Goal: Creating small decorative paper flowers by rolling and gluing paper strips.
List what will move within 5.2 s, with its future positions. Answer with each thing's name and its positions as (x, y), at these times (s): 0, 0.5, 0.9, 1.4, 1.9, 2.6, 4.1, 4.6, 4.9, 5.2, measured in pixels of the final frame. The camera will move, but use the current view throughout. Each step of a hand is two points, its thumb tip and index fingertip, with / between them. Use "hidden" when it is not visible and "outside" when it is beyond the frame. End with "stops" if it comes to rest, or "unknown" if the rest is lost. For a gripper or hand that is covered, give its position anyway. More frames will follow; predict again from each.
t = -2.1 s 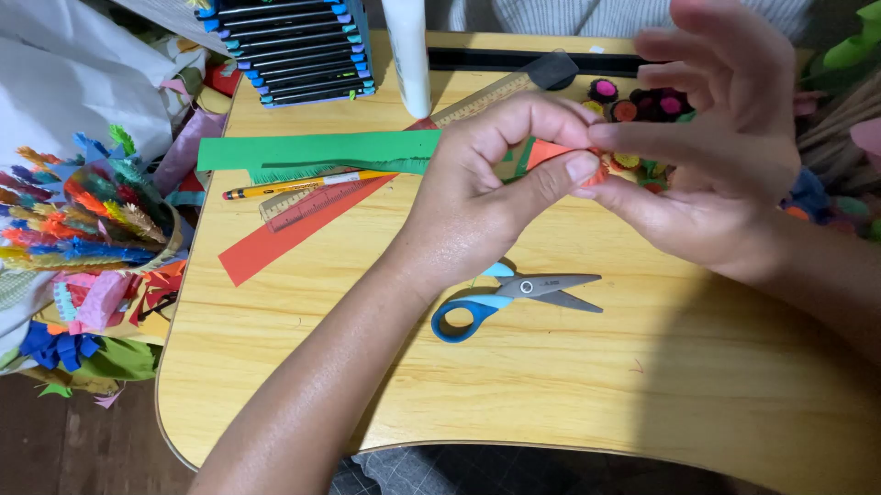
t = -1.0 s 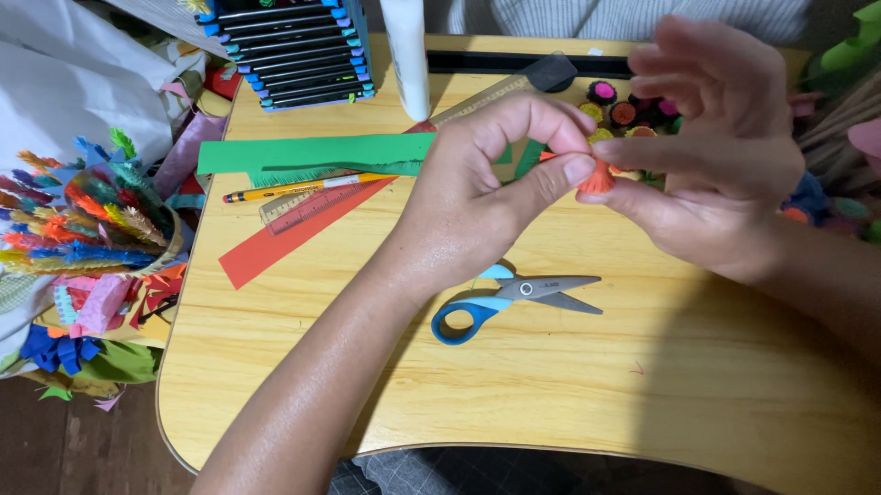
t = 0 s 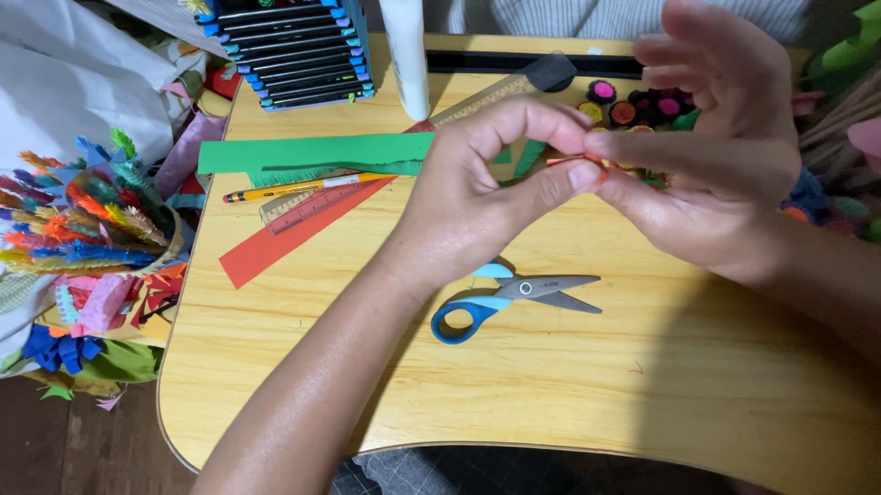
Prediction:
orange fringed paper roll: (595, 168) (584, 171) (586, 176) (593, 177) (589, 180) (582, 173) (582, 170) (595, 192) (585, 185) (574, 143)
left hand: (594, 169)/(590, 147) (582, 164)/(570, 161) (588, 162)/(569, 164) (588, 171)/(605, 157) (590, 174)/(584, 161) (579, 162)/(567, 165) (578, 160)/(567, 161) (585, 179)/(599, 159) (580, 178)/(584, 171) (579, 147)/(570, 141)
right hand: (589, 160)/(599, 147) (578, 157)/(589, 143) (573, 177)/(594, 150) (583, 182)/(627, 110) (577, 176)/(596, 156) (570, 179)/(592, 152) (570, 169)/(592, 143) (586, 201)/(604, 164) (567, 215)/(605, 125) (607, 151)/(601, 113)

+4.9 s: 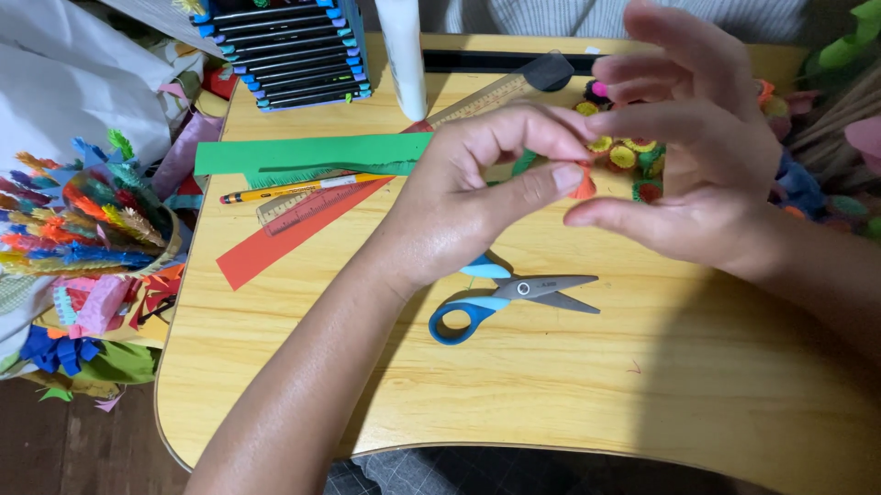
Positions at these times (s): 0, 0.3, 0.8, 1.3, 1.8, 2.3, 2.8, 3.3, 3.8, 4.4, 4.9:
orange fringed paper roll: (584, 184) (573, 142) (576, 148) (576, 145) (574, 144) (573, 143) (579, 137) (579, 134) (574, 139) (558, 168) (552, 185)
left hand: (579, 177)/(583, 170) (578, 146)/(569, 140) (571, 149)/(578, 143) (578, 158)/(568, 134) (569, 145)/(559, 144) (574, 146)/(563, 141) (553, 151)/(563, 135) (574, 153)/(563, 140) (556, 137)/(547, 121) (548, 146)/(541, 147) (537, 170)/(544, 165)
right hand: (566, 214)/(604, 124) (606, 150)/(600, 111) (599, 156)/(597, 131) (601, 161)/(598, 131) (585, 164)/(585, 133) (569, 173)/(589, 148) (584, 159)/(599, 137) (587, 163)/(602, 125) (598, 148)/(590, 124) (580, 173)/(564, 150) (574, 194)/(553, 171)

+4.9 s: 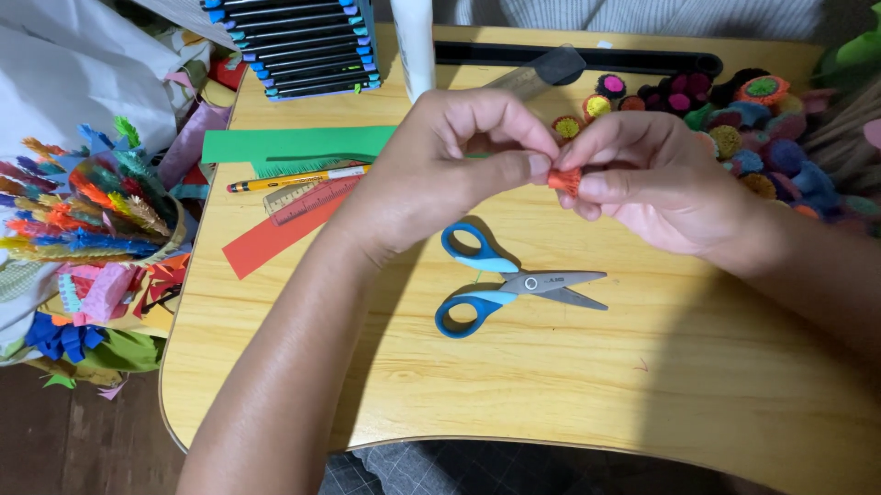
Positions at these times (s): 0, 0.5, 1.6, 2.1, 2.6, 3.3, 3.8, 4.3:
orange fringed paper roll: (564, 180) (565, 191) (587, 161) (583, 161) (590, 153) (583, 170) (574, 175) (569, 176)
left hand: (551, 164)/(559, 159) (546, 183)/(550, 171) (579, 170)/(582, 126) (577, 170)/(583, 126) (564, 140)/(582, 133) (562, 171)/(572, 143) (564, 174)/(568, 153) (567, 170)/(564, 151)
right hand: (586, 190)/(565, 166) (582, 205)/(570, 177) (604, 175)/(596, 146) (605, 175)/(592, 145) (617, 161)/(597, 128) (606, 181)/(591, 153) (594, 188)/(583, 161) (584, 186)/(572, 163)

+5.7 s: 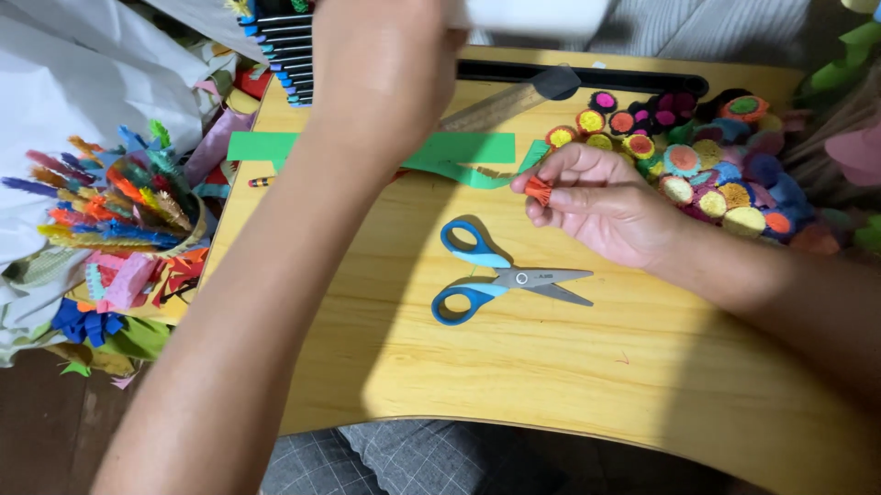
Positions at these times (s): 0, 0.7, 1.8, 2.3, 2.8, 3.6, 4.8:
orange fringed paper roll: (538, 190) (523, 203) (526, 216) (528, 218) (527, 220) (527, 218) (532, 191)
white glue bottle with orange nozzle: (516, 11) (390, 70) (426, 112) (428, 117) (432, 118) (427, 115) (397, 103)
left hand: (493, 20)/outside (451, 130)/(442, 103) (470, 149)/(463, 120) (471, 154)/(467, 126) (473, 155)/(469, 126) (473, 156)/(469, 130) (452, 137)/(446, 115)
right hand: (554, 198)/(543, 176) (539, 213)/(527, 191) (540, 222)/(528, 204) (540, 226)/(528, 207) (539, 225)/(528, 208) (539, 225)/(527, 207) (551, 203)/(536, 180)

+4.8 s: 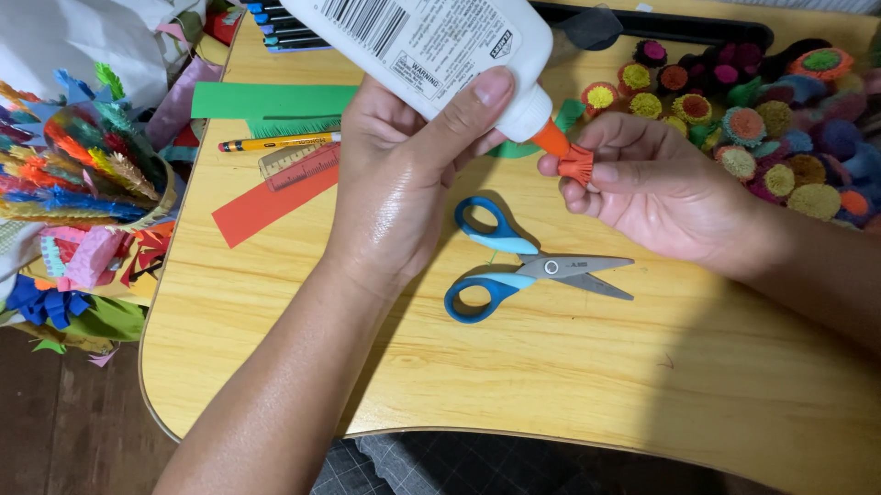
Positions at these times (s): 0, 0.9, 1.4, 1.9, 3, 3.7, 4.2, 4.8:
orange fringed paper roll: (575, 164) (575, 166) (574, 174) (568, 183) (567, 186) (615, 132) (618, 150) (629, 165)
white glue bottle with orange nozzle: (424, 30) (436, 36) outside hidden hidden outside stops
left hand: (496, 86)/(485, 56) (512, 96)/(501, 59) (470, 17)/outside unknown
right hand: (598, 179)/(582, 150) (599, 180)/(581, 154) (593, 183)/(578, 158) (589, 193)/(572, 167) (587, 194)/(571, 171) (618, 151)/(627, 136) (619, 164)/(635, 146) (616, 186)/(640, 161)

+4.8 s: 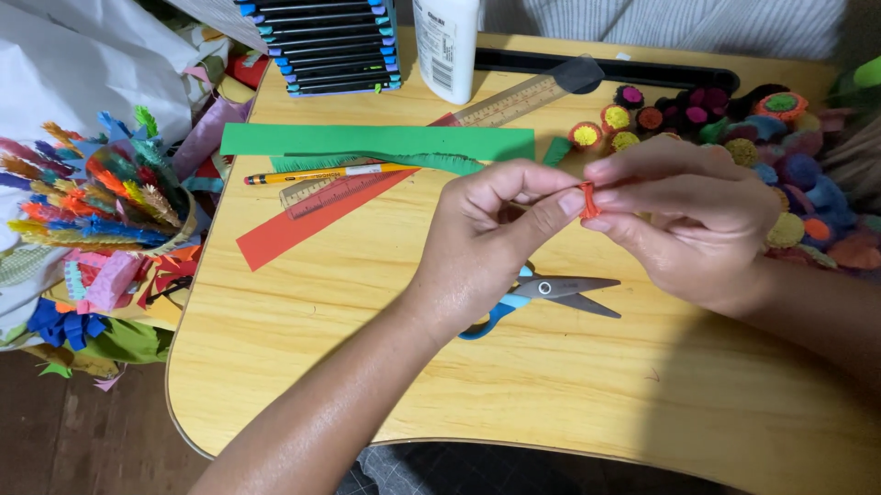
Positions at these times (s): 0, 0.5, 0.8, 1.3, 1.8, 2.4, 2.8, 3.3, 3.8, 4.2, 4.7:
orange fringed paper roll: (589, 201) (591, 204) (591, 209) (584, 210) (582, 210) (579, 205) (573, 202) (570, 193) (570, 191) (565, 186) (563, 181)
left hand: (578, 201)/(582, 198) (581, 206)/(586, 196) (581, 208)/(588, 202) (577, 207)/(581, 208) (577, 207)/(576, 213) (574, 207)/(576, 207) (568, 206)/(572, 212) (573, 207)/(575, 193) (567, 196)/(571, 182) (564, 189)/(563, 184) (554, 185)/(558, 182)
right hand: (582, 218)/(599, 197) (590, 218)/(606, 201) (588, 222)/(606, 208) (577, 219)/(595, 205) (583, 217)/(591, 205) (588, 215)/(590, 205) (581, 207)/(585, 205) (581, 207)/(582, 201) (605, 212)/(587, 194) (584, 206)/(584, 187) (566, 214)/(579, 179)

